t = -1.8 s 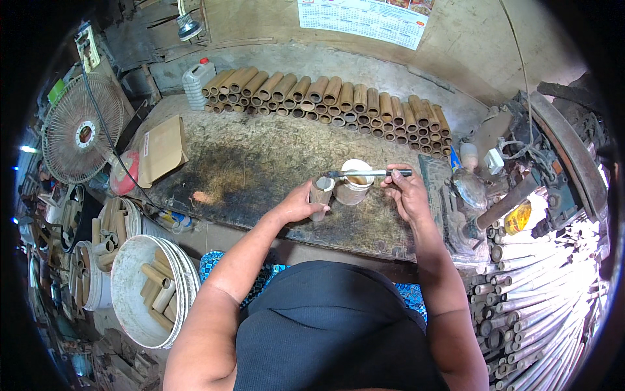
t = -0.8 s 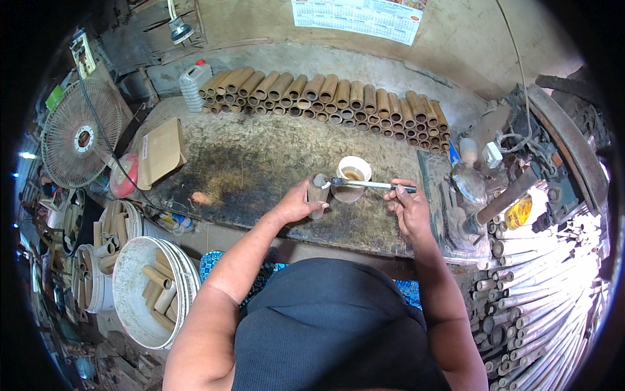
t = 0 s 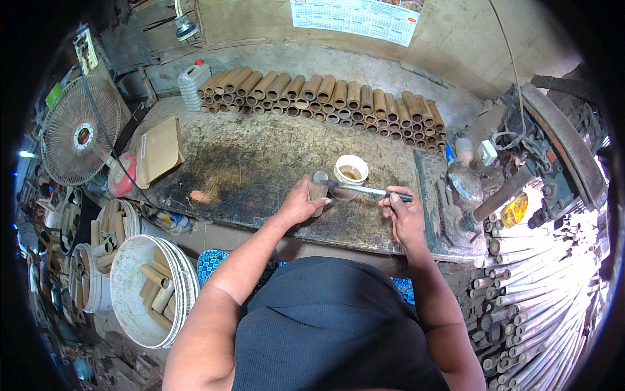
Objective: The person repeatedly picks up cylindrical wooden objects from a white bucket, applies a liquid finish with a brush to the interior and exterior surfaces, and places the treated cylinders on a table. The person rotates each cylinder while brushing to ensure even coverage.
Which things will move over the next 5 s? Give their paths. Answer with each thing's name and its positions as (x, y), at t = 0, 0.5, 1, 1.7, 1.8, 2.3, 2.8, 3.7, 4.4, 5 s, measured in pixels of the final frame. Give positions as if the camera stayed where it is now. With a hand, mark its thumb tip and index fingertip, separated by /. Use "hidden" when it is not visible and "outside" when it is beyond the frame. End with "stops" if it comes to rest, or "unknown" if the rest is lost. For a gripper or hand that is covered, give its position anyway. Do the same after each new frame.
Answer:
bamboo tube: (318, 190) (312, 186) (313, 193) (313, 199) (313, 199) (318, 206) (317, 201) (314, 209) (307, 209) (319, 210)
paintbrush with dark handle: (367, 190) (366, 201) (361, 203) (340, 219) (340, 219) (350, 221) (347, 210) (341, 223) (330, 216) (336, 222)
left hand: (328, 201)/(312, 179) (312, 198)/(316, 176) (312, 204)/(312, 182) (314, 209)/(313, 188) (314, 211)/(314, 190) (314, 216)/(318, 195) (325, 214)/(316, 191) (320, 218)/(315, 195) (318, 218)/(308, 197) (324, 223)/(318, 198)
right hand: (392, 195)/(389, 187) (381, 209)/(382, 199) (371, 214)/(371, 200) (361, 244)/(343, 232) (361, 246)/(344, 234) (357, 227)/(357, 216) (355, 217)/(354, 207) (345, 234)/(344, 220) (332, 224)/(329, 211) (353, 233)/(336, 218)

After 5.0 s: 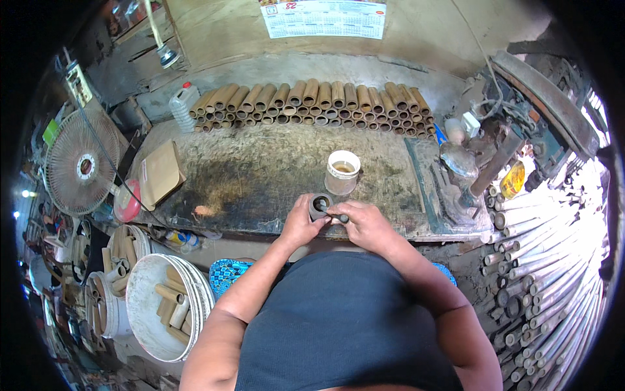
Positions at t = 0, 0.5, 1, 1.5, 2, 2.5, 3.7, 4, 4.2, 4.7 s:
bamboo tube: (318, 207) (325, 207) (333, 209) (334, 214) (328, 220) (323, 229) (312, 228) (312, 229) (310, 229) (304, 225)
paintbrush with dark handle: (333, 213) (347, 207) (345, 215) (350, 224) (337, 222) (334, 226) (327, 235) (327, 237) (318, 228) (316, 229)
left hand: (325, 219)/(315, 196) (330, 219)/(320, 196) (334, 222)/(327, 198) (334, 228)/(333, 204) (328, 231)/(332, 209) (322, 235)/(324, 214) (322, 238)/(314, 215) (323, 238)/(312, 216) (320, 235)/(311, 214) (317, 233)/(304, 213)
right hand: (350, 222)/(332, 209) (351, 219)/(347, 205) (347, 223)/(346, 209) (369, 229)/(351, 221) (356, 227)/(338, 218) (345, 232)/(330, 221) (326, 243)/(323, 231) (326, 243)/(323, 232) (322, 234)/(315, 220) (313, 238)/(312, 225)

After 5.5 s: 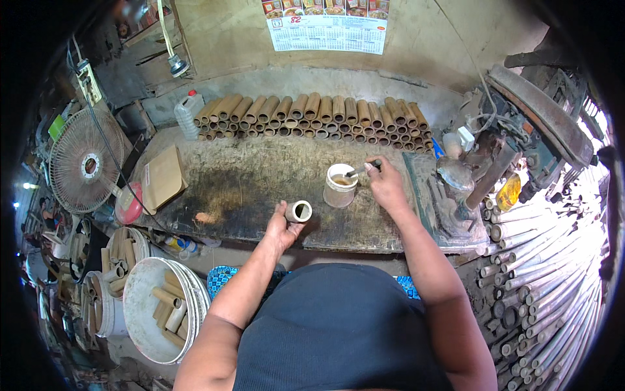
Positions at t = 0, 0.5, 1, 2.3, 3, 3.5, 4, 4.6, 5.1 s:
bamboo tube: (298, 212) (296, 201) (298, 201) (301, 201) (301, 201) (301, 200) (301, 200) (303, 201) (308, 202)
paintbrush with dark handle: (360, 170) (361, 168) (356, 167) (343, 182) (342, 175) (339, 173) (347, 180) (349, 181) (347, 203)
left hand: (282, 201)/(283, 202) (282, 196)/(301, 203) (308, 210)/(288, 189) (311, 209)/(295, 192) (310, 209)/(294, 191) (311, 209)/(295, 191) (310, 209)/(294, 191) (313, 211)/(300, 191) (309, 213)/(309, 191)
right hand: (368, 167)/(369, 162) (370, 168)/(370, 162) (375, 167)/(372, 163) (367, 173)/(362, 171) (367, 169)/(363, 167) (361, 168)/(357, 166) (371, 172)/(367, 169) (370, 176)/(366, 172) (359, 207)/(357, 198)

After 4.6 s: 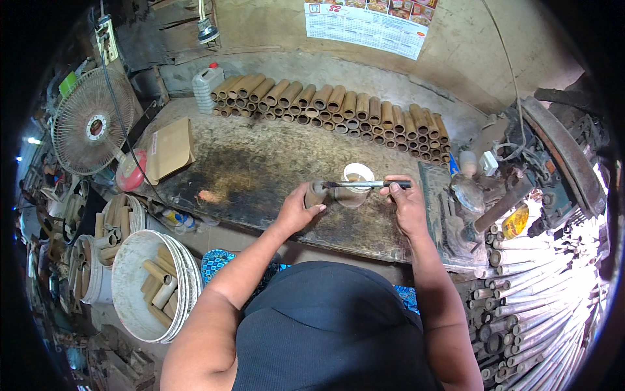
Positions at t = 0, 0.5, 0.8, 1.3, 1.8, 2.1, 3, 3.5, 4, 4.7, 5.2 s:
bamboo tube: (314, 195) (320, 198) (322, 200) (327, 204) (327, 222) (321, 222) (308, 214) (312, 212) (321, 211) stops
paintbrush with dark handle: (367, 184) (364, 207) (364, 205) (356, 220) (347, 223) (341, 228) (328, 220) (333, 213) (338, 213) (340, 208) (344, 218)
left hand: (323, 207)/(313, 184) (319, 208)/(323, 186) (323, 210)/(321, 187) (328, 215)/(322, 193) (326, 229)/(327, 208) (323, 230)/(322, 208) (319, 223)/(306, 203) (325, 222)/(309, 203) (330, 223)/(316, 202) stops
right hand: (389, 183)/(386, 178) (375, 213)/(374, 203) (378, 210)/(375, 202) (361, 233)/(361, 218) (350, 227)/(350, 217) (351, 235)/(344, 223) (329, 229)/(331, 217) (332, 218)/(334, 208) (339, 221)/(337, 208) (347, 216)/(340, 203) (353, 229)/(346, 209)

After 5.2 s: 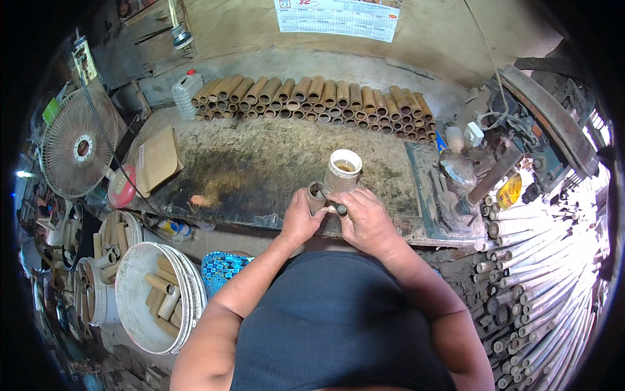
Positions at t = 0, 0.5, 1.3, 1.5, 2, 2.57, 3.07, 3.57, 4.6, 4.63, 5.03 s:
bamboo tube: (315, 198) (328, 205) (334, 211) (336, 211) (334, 217) (329, 219) (330, 222) (327, 220) (315, 209) (313, 207) (309, 203)
paintbrush with dark handle: (333, 202) (339, 202) (345, 212) (355, 210) (345, 217) (341, 217) (343, 220) (344, 227) (380, 172) (377, 170) (367, 165)
left hand: (324, 210)/(310, 192) (331, 217)/(321, 196) (332, 222)/(325, 200) (331, 224)/(328, 201) (327, 227)/(330, 204) (327, 226)/(326, 205) (327, 227)/(326, 206) (328, 228)/(323, 206) (329, 218)/(310, 198) (328, 217)/(309, 197) (322, 212)/(305, 196)
right hand: (344, 213)/(334, 193) (346, 211)/(339, 197) (346, 220)/(347, 205) (355, 220)/(355, 207) (350, 226)/(345, 209) (343, 223)/(342, 214) (343, 226)/(344, 214) (342, 233)/(343, 224) (391, 174)/(394, 170) (387, 173)/(390, 169) (373, 165)/(377, 160)

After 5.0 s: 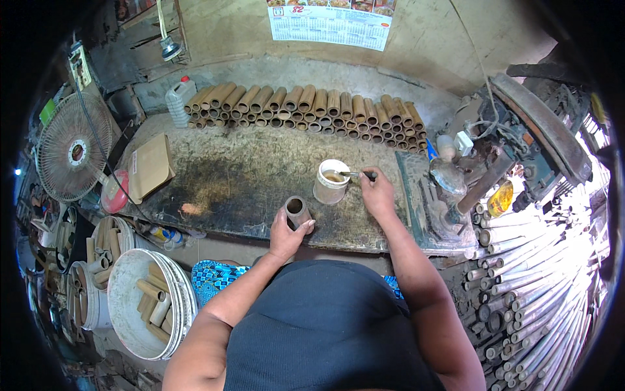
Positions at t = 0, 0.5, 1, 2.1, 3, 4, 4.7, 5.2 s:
paintbrush with dark handle: (355, 175) (371, 173) (355, 184) (345, 194) (347, 215) (374, 198) (324, 207) (324, 210)
left hand: (311, 222)/(294, 206) (285, 186)/(298, 189) (297, 196)/(299, 181) (297, 200)/(295, 181) (294, 195)/(290, 178) (283, 197)/(284, 189) (278, 239)/(269, 220) (278, 239)/(270, 221)
right hand: (362, 175)/(366, 170) (382, 176)/(383, 172) (383, 183)/(378, 180) (365, 192)/(363, 189) (369, 212)/(365, 208) (398, 200)/(395, 195) (336, 206)/(337, 202) (335, 209)/(335, 205)

